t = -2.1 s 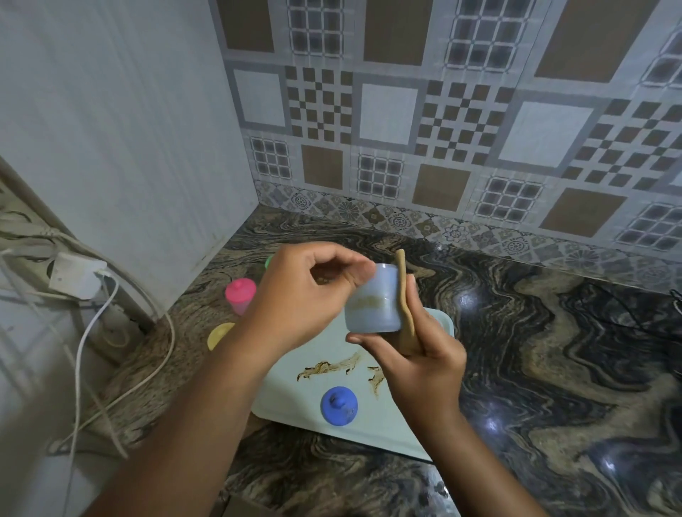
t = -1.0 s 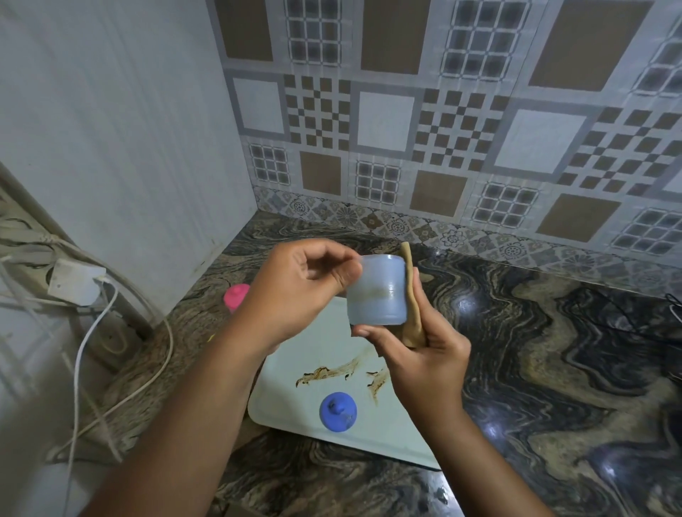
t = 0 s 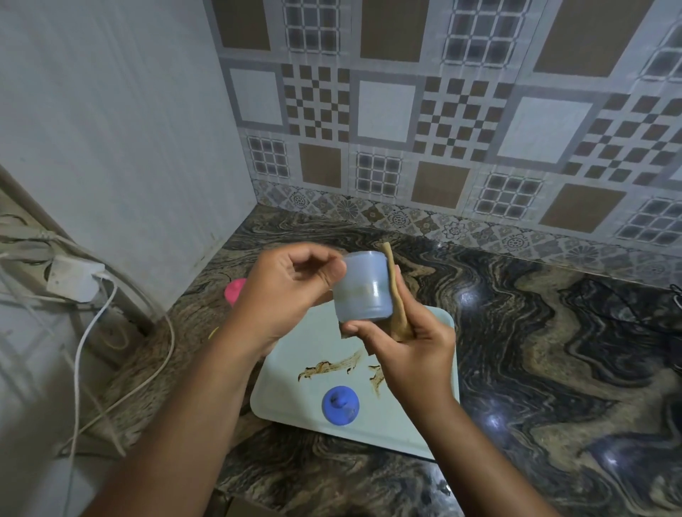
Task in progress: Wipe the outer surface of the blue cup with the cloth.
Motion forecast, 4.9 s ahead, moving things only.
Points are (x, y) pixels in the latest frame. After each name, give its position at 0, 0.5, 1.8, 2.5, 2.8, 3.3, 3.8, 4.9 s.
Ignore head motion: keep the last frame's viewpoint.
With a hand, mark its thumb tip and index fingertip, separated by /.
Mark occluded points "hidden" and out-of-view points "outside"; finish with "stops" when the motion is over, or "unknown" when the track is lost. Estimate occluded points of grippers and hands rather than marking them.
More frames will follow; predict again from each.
translucent blue cup: (362, 287) (360, 292) (370, 304) (367, 287) (366, 282) (366, 287) (369, 285) (363, 294)
left hand: (348, 263)/(352, 260) (353, 271)/(352, 260) (369, 275)/(367, 266) (350, 267)/(352, 258) (354, 266)/(353, 248) (352, 267)/(358, 253) (358, 262)/(360, 250) (361, 272)/(365, 260)
right hand: (349, 320)/(397, 262) (343, 323)/(393, 269) (351, 330)/(400, 277) (357, 325)/(399, 273) (349, 321)/(406, 258) (353, 323)/(403, 273) (349, 316)/(402, 268) (345, 323)/(393, 271)

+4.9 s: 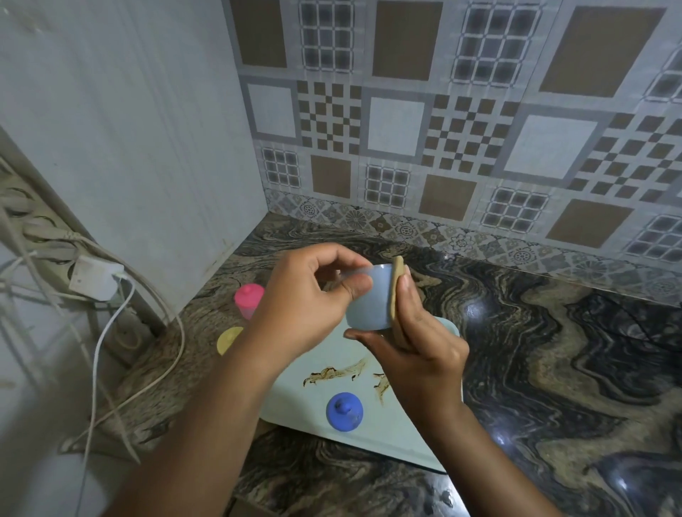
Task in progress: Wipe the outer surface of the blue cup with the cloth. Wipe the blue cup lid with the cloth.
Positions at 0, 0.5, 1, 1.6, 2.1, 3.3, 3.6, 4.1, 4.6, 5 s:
translucent blue cup: (370, 300) (369, 300) (370, 298) (373, 290) (378, 292) (327, 281) (335, 263) (336, 271) (331, 274) (331, 274)
tan cloth: (397, 304) (396, 303) (398, 301) (406, 303) (411, 304) (368, 286) (361, 264) (363, 269) (379, 297) (382, 368)
left hand: (369, 278)/(373, 267) (376, 268)/(380, 264) (370, 271)/(372, 261) (362, 258)/(367, 246) (365, 262)/(371, 249) (328, 288)/(327, 289) (330, 269)/(332, 278) (331, 278)/(330, 280) (343, 280)/(343, 277) (353, 395)/(354, 379)
right hand: (352, 328)/(399, 279) (350, 326)/(399, 277) (351, 326)/(398, 274) (354, 322)/(408, 271) (361, 331)/(411, 276) (388, 308)/(375, 283) (381, 283)/(366, 262) (377, 285)/(364, 268) (369, 290)/(382, 281) (374, 380)/(377, 354)

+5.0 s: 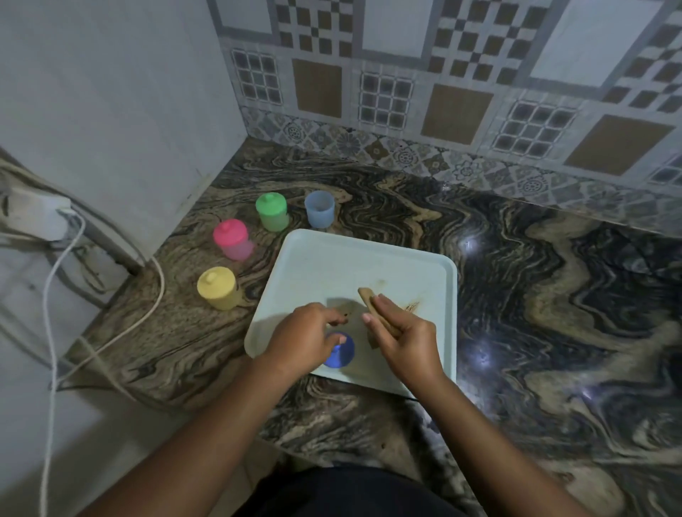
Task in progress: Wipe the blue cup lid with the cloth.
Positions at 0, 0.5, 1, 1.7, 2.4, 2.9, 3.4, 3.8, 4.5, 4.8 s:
blue cup lid: (339, 350) (339, 350) (354, 307) (341, 279) (339, 272) (353, 268) (353, 280) (345, 270) (334, 264) (343, 271)
tan cloth: (375, 309) (366, 340) (376, 327) (365, 279) (364, 269) (378, 273) (368, 263) (367, 258) (360, 256) (360, 251)
left hand: (344, 335)/(345, 319) (333, 346)/(340, 339) (353, 317)/(336, 290) (327, 281)/(339, 273) (333, 285)/(325, 249) (341, 283)/(322, 250) (353, 293)/(338, 249) (331, 282)/(333, 246) (331, 280)/(323, 242) (335, 277)/(329, 249)
right hand: (366, 321)/(370, 294) (361, 357)/(366, 331) (379, 313)/(380, 294) (367, 305)/(365, 279) (369, 292)/(366, 263) (392, 266)/(382, 241) (380, 274)/(365, 251) (379, 285)/(369, 254) (371, 284)/(359, 256) (372, 263)/(356, 242)

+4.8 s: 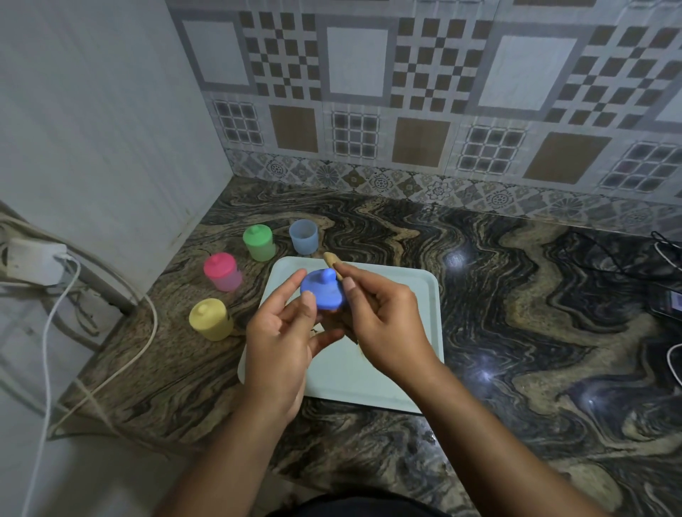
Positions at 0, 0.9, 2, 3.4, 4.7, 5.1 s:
tan cloth: (336, 270) (345, 280) (336, 264) (336, 272) (334, 276) (337, 268)
right hand: (347, 279)/(332, 262) (353, 287)/(353, 267) (348, 295)/(341, 266) (350, 292)/(336, 269) (347, 303)/(332, 282) (350, 284)/(336, 261)

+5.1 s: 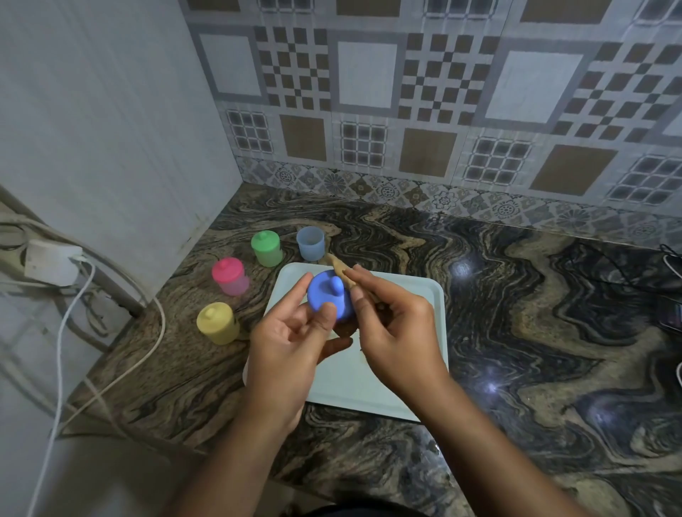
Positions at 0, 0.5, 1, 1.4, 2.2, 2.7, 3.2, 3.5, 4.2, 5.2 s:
blue cup lid: (329, 295) (330, 300) (315, 286) (327, 292) (322, 288) (308, 289) (328, 291) (312, 286) (330, 298) (305, 237)
tan cloth: (344, 275) (342, 272) (338, 275) (347, 299) (338, 271) (328, 273) (346, 282) (333, 273) (343, 277) (343, 227)
left hand: (330, 309)/(315, 273) (318, 309)/(315, 272) (314, 301)/(304, 275) (305, 292)/(309, 270) (306, 293)/(311, 265) (294, 292)/(306, 269) (308, 295)/(307, 273) (299, 293)/(300, 270) (312, 298)/(316, 279) (296, 236)/(296, 232)
right hand: (356, 291)/(343, 268) (360, 296)/(346, 277) (350, 307)/(337, 282) (360, 286)/(346, 271) (354, 293)/(339, 280) (344, 306)/(331, 294) (361, 289)/(349, 271) (350, 299)/(336, 286) (358, 284)/(345, 267) (353, 255)/(343, 232)

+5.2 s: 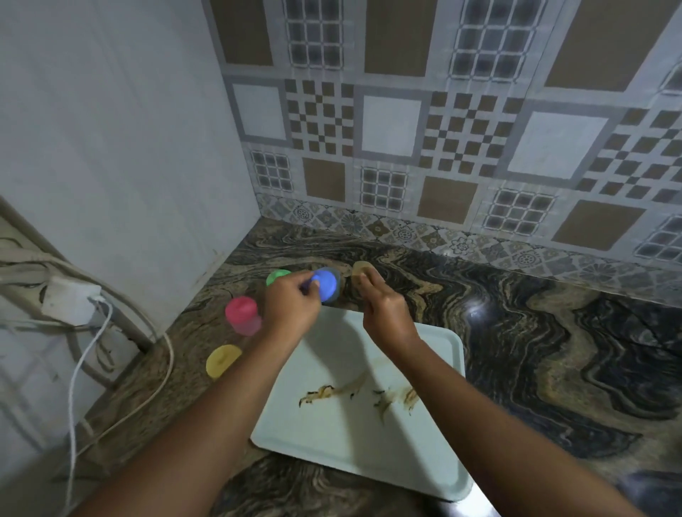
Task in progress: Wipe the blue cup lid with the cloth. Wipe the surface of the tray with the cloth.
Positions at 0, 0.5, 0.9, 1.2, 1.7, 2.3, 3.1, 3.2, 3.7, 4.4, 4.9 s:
blue cup lid: (323, 285) (325, 273) (330, 274) (335, 275) (328, 276) stops
tan cloth: (361, 273) (354, 260) (358, 257) (363, 258) (385, 278) (388, 323) (348, 322) (349, 328) (362, 324) (363, 364) (390, 402)
left hand: (314, 282)/(314, 278) (321, 269)/(318, 265) (327, 276)/(323, 270) (332, 281)/(324, 266) (375, 297)/(373, 279) (376, 341)/(377, 333) (337, 331)/(350, 327) (338, 339)/(349, 332) (325, 337)/(315, 325) (335, 359)/(334, 352) (368, 381)/(360, 393)
right hand: (370, 303)/(361, 279) (363, 279)/(349, 263) (363, 270)/(356, 258) (370, 266)/(363, 256) (399, 264)/(397, 263) (389, 333)/(380, 314) (367, 356)/(364, 343) (369, 351)/(365, 343) (414, 318)/(412, 312) (395, 360)/(397, 360) (416, 381)/(429, 369)

